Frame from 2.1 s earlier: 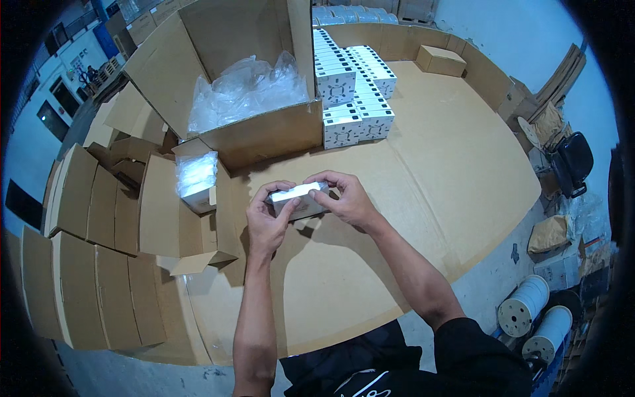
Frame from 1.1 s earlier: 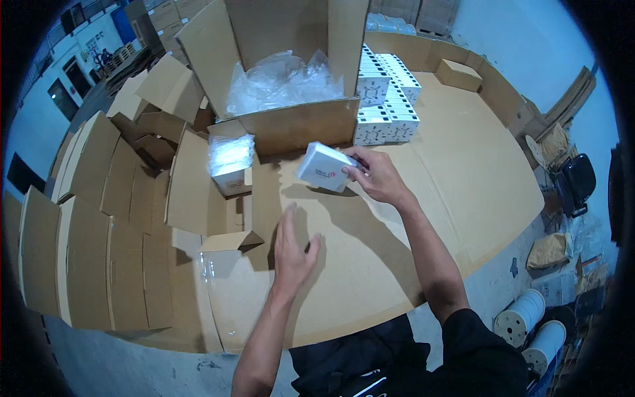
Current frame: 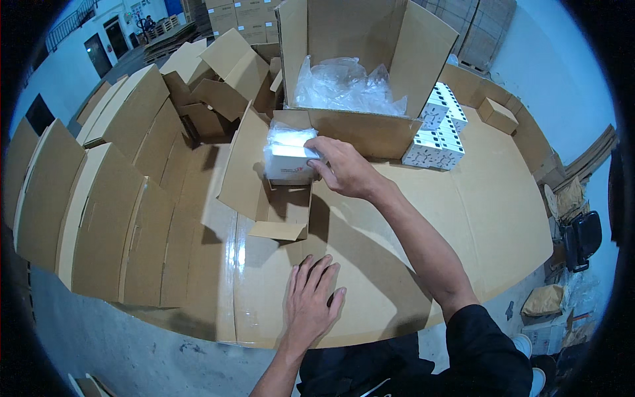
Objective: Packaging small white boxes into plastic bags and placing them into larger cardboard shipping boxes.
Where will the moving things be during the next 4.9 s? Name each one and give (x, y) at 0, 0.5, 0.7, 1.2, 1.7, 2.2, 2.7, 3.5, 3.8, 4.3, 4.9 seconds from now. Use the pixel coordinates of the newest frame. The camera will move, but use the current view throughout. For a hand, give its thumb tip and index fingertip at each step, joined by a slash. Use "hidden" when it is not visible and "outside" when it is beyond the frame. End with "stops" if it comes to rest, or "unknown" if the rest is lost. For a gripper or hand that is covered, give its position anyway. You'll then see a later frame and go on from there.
small white box in clear plastic bag: (292, 163) (285, 170) (286, 172) stops
small white box with red logo: hidden hidden hidden hidden hidden hidden (458, 134) (463, 146) (473, 169) (406, 185) (375, 167)
left hand: (342, 292)/(335, 267) (341, 292)/(334, 268) (340, 292)/(334, 268) (345, 286)/(340, 259) (357, 229)/(358, 208) (353, 202)/(355, 187) (351, 203)/(353, 189) (351, 201)/(353, 188) (356, 200)/(358, 186) (359, 192)/(358, 184) (354, 180)/(345, 164)
right hand: (313, 164)/(309, 148) (301, 170)/(300, 157) (308, 168)/(296, 157) (298, 170)/(298, 163) (381, 186)/(382, 166) (464, 130)/(461, 126) (455, 130)/(457, 117) (464, 151)/(465, 141) (474, 179)/(476, 167) (407, 193)/(409, 178) (384, 187)/(385, 176)

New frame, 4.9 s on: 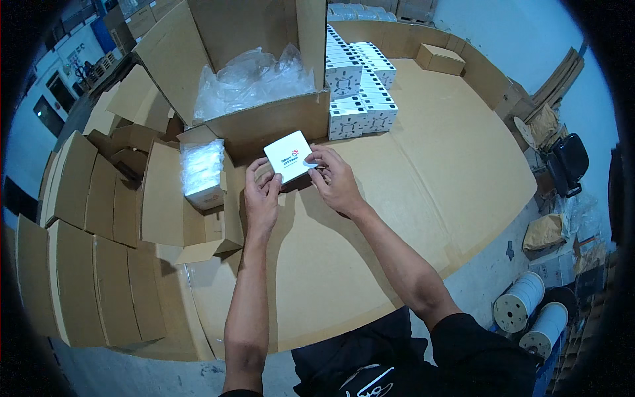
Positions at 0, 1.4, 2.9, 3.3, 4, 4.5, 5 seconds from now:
clear plastic bag: hidden (218, 77) (308, 196) (304, 210) (297, 201) (307, 205) (311, 226)
left hand: (280, 175)/(268, 161) (227, 90)/(219, 93) (284, 194)/(279, 196) (276, 198)/(283, 202) (268, 196)/(270, 200) (261, 202)/(260, 203) (283, 197)/(282, 202)
right hand: (313, 172)/(310, 161) (341, 175)/(340, 153) (326, 182)/(325, 168) (318, 191)/(315, 192) (319, 184)/(321, 191) (328, 177)/(331, 181) (313, 196)/(316, 196)

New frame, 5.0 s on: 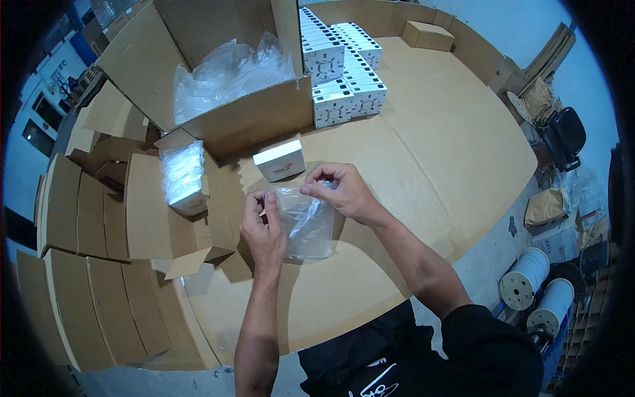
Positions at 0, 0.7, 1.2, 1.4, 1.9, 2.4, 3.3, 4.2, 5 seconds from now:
clear plastic bag: (304, 222) (300, 224) (293, 209) (294, 211) (299, 208) (295, 202) (302, 214) (307, 209) (296, 209)
left hand: (271, 194)/(271, 198) (261, 195)/(265, 200) (251, 195)/(257, 200) (254, 193)/(259, 201) (265, 193)/(270, 201) (263, 194)/(270, 202) (262, 194)/(273, 202) (306, 212)/(289, 197) (297, 205)/(281, 194)
right hand: (303, 189)/(307, 189) (305, 200)/(305, 196) (312, 171)/(310, 177) (309, 179)/(309, 185) (322, 166)/(320, 175) (316, 173)/(317, 179) (316, 167)/(309, 175) (323, 158)/(319, 155) (302, 182)/(302, 177)

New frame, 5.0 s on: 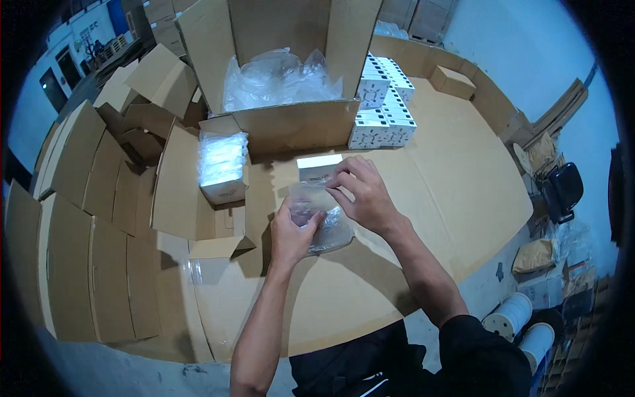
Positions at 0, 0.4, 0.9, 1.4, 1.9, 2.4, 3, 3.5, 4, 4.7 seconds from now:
small white box with red logo: (319, 168) (319, 168) (319, 168) (319, 168) (317, 168) (339, 140) (330, 161) (323, 197) (316, 182) (315, 188)
clear plastic bag: (321, 216) (318, 214) (326, 209) (322, 204) (315, 204) (316, 204) (318, 206) (320, 208) (314, 192) (313, 195)
left hand: (321, 214)/(306, 202) (323, 213)/(307, 200) (335, 229)/(311, 197) (330, 228)/(310, 199) (324, 226)/(304, 196) (325, 226)/(306, 198) (325, 226)/(306, 197) (324, 217)/(310, 198) (306, 185)/(302, 182) (281, 177)/(294, 170)
right hand: (333, 192)/(336, 187) (325, 198)/(325, 192) (323, 185)/(323, 188) (365, 149)/(356, 140) (336, 175)/(328, 157) (354, 155)/(360, 147) (353, 159)/(357, 154) (336, 172)/(340, 168) (332, 170)/(323, 169) (345, 165)/(329, 160)

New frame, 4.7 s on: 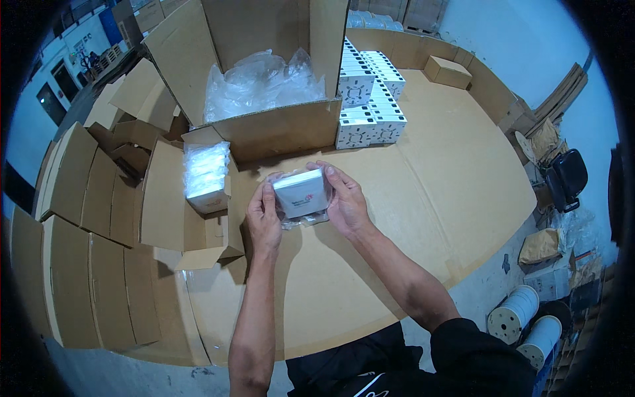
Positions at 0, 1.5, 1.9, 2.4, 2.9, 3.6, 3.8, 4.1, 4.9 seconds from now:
small white box with red logo: (301, 194) (303, 198) (303, 197) (303, 197) (306, 196) (302, 196) (304, 194) (301, 196) (208, 182)
clear plastic bag: (301, 199) (302, 197) (302, 195) (302, 196) (301, 194) (301, 196) (303, 194) (301, 196) (205, 183)
left hand: (266, 183)/(281, 175) (288, 191)/(291, 189) (281, 183)/(275, 193) (281, 183)/(275, 191) (280, 186)/(267, 183) (305, 195)/(296, 185) (308, 193)/(299, 178) (308, 196)/(299, 180) (301, 298)/(277, 270)
right hand: (332, 168)/(316, 163) (317, 191)/(315, 191) (316, 180)/(326, 182) (325, 188)/(316, 181) (320, 188)/(313, 178) (321, 186)/(313, 179) (327, 185)/(319, 175) (322, 192)/(314, 180) (240, 184)/(239, 168)

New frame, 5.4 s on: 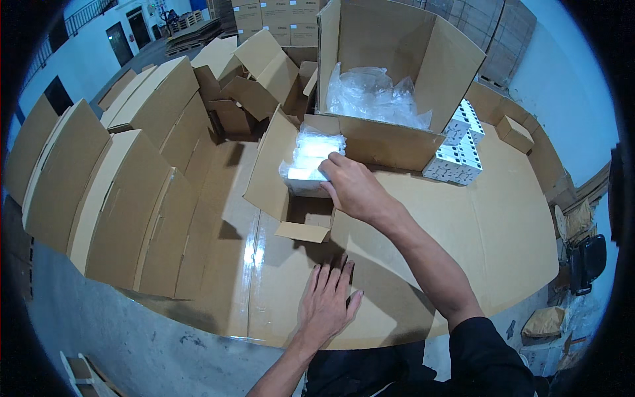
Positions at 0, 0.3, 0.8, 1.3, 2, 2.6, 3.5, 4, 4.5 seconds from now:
small white box with red logo: hidden hidden hidden hidden (466, 143) (485, 182) (395, 184) (393, 191) (397, 189)
left hand: (359, 294)/(347, 265) (357, 295)/(346, 265) (365, 259)/(363, 230) (371, 210)/(372, 190) (368, 212)/(371, 192) (371, 209)/(374, 191) (377, 191)/(373, 177) (371, 200)/(371, 185) (380, 193)/(369, 172)
right hand: (324, 186)/(326, 173) (321, 189)/(324, 178) (382, 188)/(386, 171) (478, 155)/(483, 144) (468, 151)/(466, 138) (486, 191)/(489, 183) (404, 206)/(408, 195) (406, 205)/(414, 193) (415, 210)/(419, 189)

